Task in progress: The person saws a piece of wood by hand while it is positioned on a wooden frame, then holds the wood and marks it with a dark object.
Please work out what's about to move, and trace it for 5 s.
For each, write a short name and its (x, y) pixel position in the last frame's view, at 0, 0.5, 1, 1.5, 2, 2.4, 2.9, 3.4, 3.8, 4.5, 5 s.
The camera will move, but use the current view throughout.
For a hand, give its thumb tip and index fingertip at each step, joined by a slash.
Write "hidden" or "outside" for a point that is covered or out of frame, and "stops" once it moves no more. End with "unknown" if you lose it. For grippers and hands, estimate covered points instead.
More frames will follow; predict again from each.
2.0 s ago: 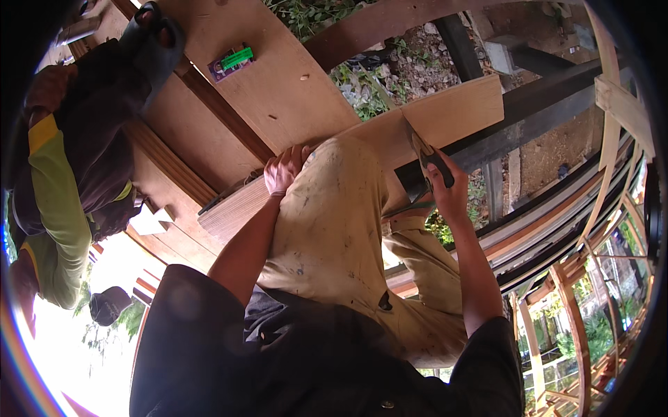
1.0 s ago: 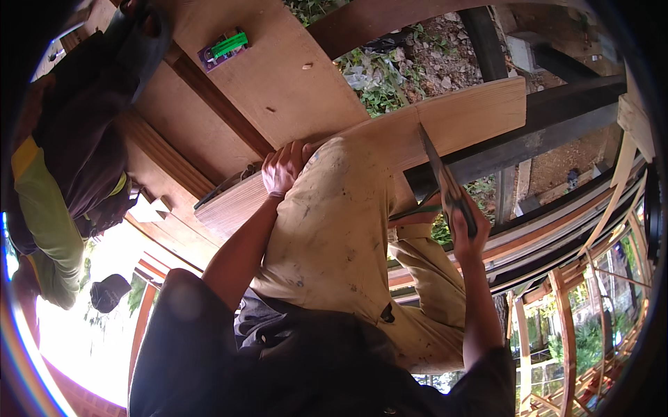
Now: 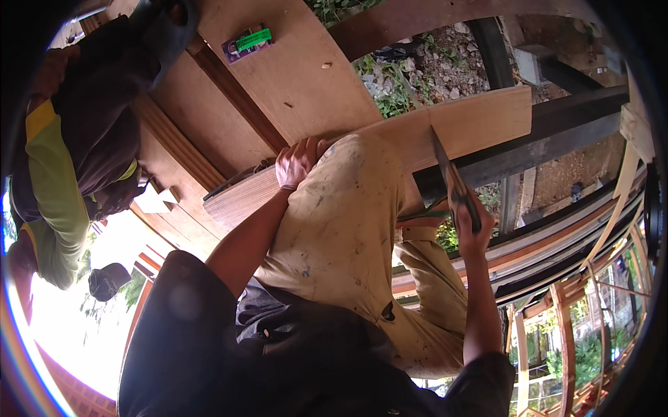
hand saw with black grip: (451, 175) (452, 188) (443, 170) (459, 219) (455, 210) (452, 198) (449, 189) (448, 173) (447, 169) (452, 192) (452, 187)
long wooden plank: (263, 191) (263, 188) (423, 152) stops
left hand: (323, 141)/(314, 147) (322, 142)/(312, 145) (456, 105)/(439, 90) (455, 110)/(435, 96) (458, 112)/(441, 94) (466, 108)/(453, 91) (468, 108)/(455, 94) (472, 108)/(460, 95) (474, 112)/(460, 96) (468, 108)/(457, 97) (467, 106)/(455, 99)
right hand: (463, 207)/(467, 188) (465, 224)/(466, 207) (453, 196)/(456, 175) (479, 288)/(487, 262) (474, 278)/(482, 251) (466, 240)/(471, 218) (459, 223)/(466, 201) (453, 197)/(460, 176) (453, 200)/(460, 180) (454, 223)/(465, 199) (448, 224)/(461, 198)

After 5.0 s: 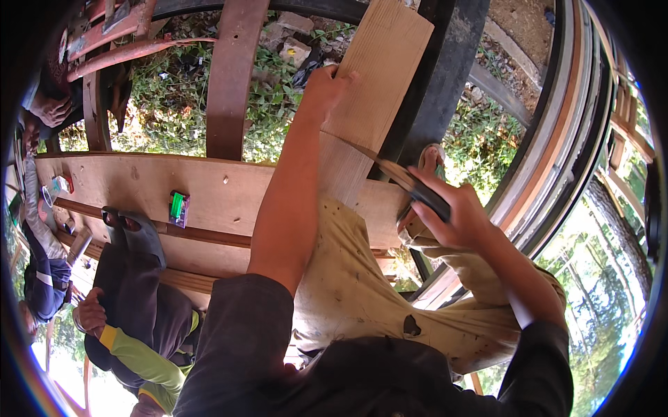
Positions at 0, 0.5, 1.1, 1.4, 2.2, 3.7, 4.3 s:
hand saw with black grip: (395, 172) (390, 171) (408, 182) (393, 168) (454, 204) (411, 176) (416, 183)
right hand: (419, 211)/(415, 172) (416, 208)/(411, 173) (443, 229)/(437, 186) (424, 204)/(419, 166) (487, 245)/(481, 206) (441, 206)/(433, 173) (446, 217)/(440, 181)

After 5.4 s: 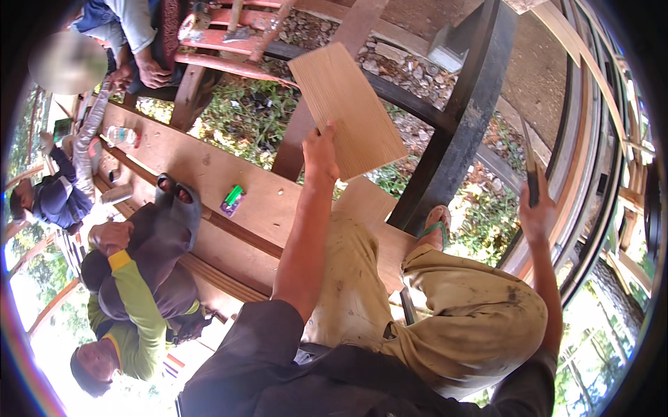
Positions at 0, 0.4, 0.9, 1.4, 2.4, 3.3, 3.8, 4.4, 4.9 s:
hand saw with black grip: (529, 156) (474, 116) (475, 118) (480, 114) stops
short rectangular wooden board: (347, 109) (341, 147) (361, 154) (372, 148) (499, 134) (548, 125) hidden hidden hidden
long wooden plank: (364, 202) (364, 202) (364, 202) (364, 202) (307, 273) (295, 354) (294, 360) (260, 371) (260, 371)
dark metal pincers: hidden hidden hidden hidden hidden (278, 294) (278, 294) (278, 294) (256, 312)
left hand: (329, 121)/(332, 123) (321, 154)/(327, 152) (338, 155)/(350, 154) (346, 154)/(355, 153) (302, 256)/(291, 254) (289, 377)/(304, 379) (297, 378)/(314, 379) (296, 285)/(275, 273) (270, 310)/(257, 314)
right hand: (525, 181)/(537, 160) (442, 163)/(468, 142) (444, 157)/(460, 148) (440, 156)/(445, 157) (515, 143)/(510, 135) (493, 138)/(514, 118) (516, 186)/(540, 167) (528, 251)/(550, 240) (524, 268)/(545, 261)

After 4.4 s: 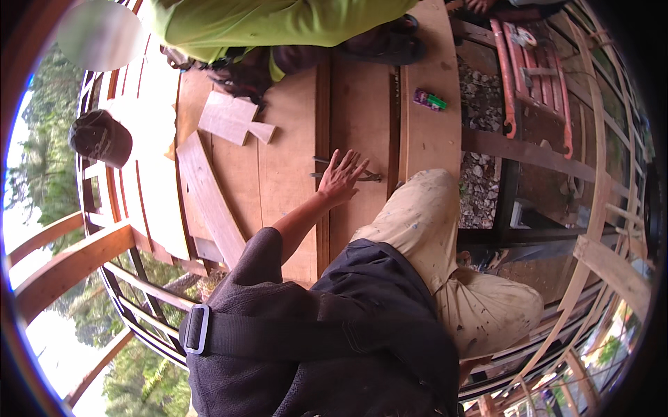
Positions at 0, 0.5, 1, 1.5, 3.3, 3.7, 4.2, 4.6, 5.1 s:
short rectangular wooden board: hidden hidden (527, 343) (582, 301) (498, 252) (492, 245) (470, 227) (463, 204) (449, 186)
dark metal pincers: (353, 172) (293, 154) hidden hidden hidden hidden hidden hidden hidden
left hand: (357, 184)/(366, 159) (300, 169)/(283, 156) (251, 137)/(237, 152) (251, 135)/(234, 138) (472, 227)/(472, 223) (465, 229)/(466, 226) (470, 219)/(469, 215) (464, 194)/(458, 193) (448, 170)/(440, 161)
right hand: (491, 330)/(499, 338) (478, 338)/(484, 348) (499, 354)/(506, 367) (565, 318)/(574, 325) (496, 263)/(497, 260) (492, 255)/(491, 252) (482, 236)/(476, 231) (463, 219)/(454, 218) (445, 201)/(437, 209)

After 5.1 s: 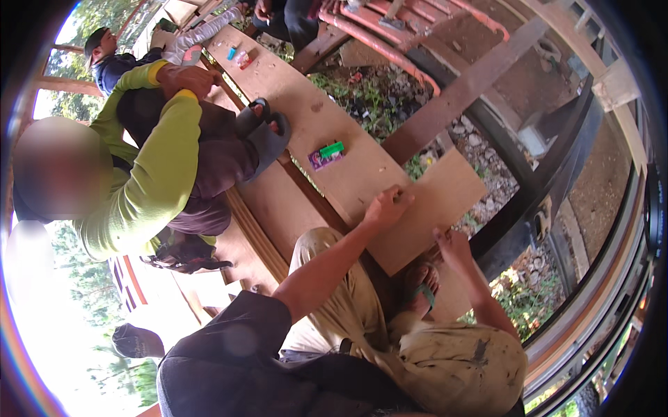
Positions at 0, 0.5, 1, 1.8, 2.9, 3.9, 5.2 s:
short rectangular wooden board: (426, 211) (436, 220) (436, 220) (432, 227) (443, 222) (437, 228) (436, 234)
left hand: (409, 198)/(398, 195) (419, 212)/(408, 201) (415, 205)/(407, 200) (390, 241)/(400, 214) (424, 215)/(419, 194) (419, 233)/(413, 212) (430, 212)/(419, 207)
right hand: (432, 230)/(435, 240) (446, 244)/(450, 247) (261, 398)/(238, 363) outside/(259, 406) (497, 225)/(501, 214) (480, 217)/(482, 221) (537, 238)/(548, 221)

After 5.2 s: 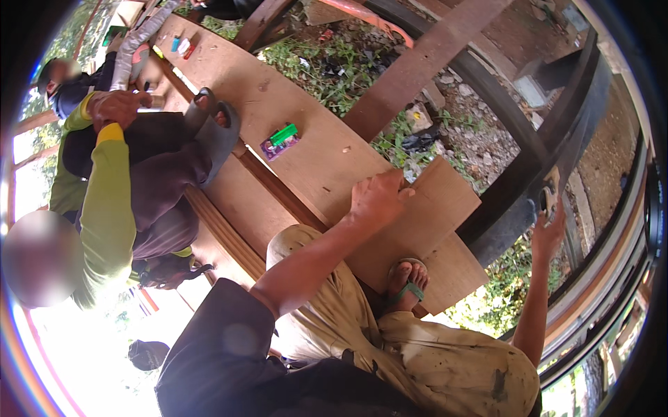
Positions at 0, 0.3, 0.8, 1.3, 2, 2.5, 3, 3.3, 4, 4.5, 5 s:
hand saw with black grip: (569, 156) (563, 156) (570, 151) (570, 151) (610, 142) (578, 288) (553, 314) (537, 209) (462, 161) (462, 168) (517, 156)
short rectangular wooden board: (417, 221) (417, 220) (415, 222) (415, 222) (431, 222) (413, 221) (413, 221) (413, 221) (421, 213) (427, 210) (431, 199)
left hand: (411, 191)/(396, 185) (410, 190)/(395, 187) (413, 190)/(399, 189) (414, 189)/(401, 185) (432, 177)/(421, 172) (282, 194)/(275, 179) (306, 223)/(292, 205) (311, 223)/(291, 206) (303, 232)/(279, 214) (301, 234)/(278, 216) (305, 217)/(282, 205)
right hand: (544, 212)/(557, 193) (529, 214)/(542, 193) (529, 208)/(540, 193) (530, 203)/(540, 193) (600, 183)/(597, 184) (574, 346)/(576, 337) (551, 366)/(559, 356) (552, 262)/(557, 256) (466, 188)/(476, 172) (467, 195)/(477, 184) (560, 247)/(576, 230)

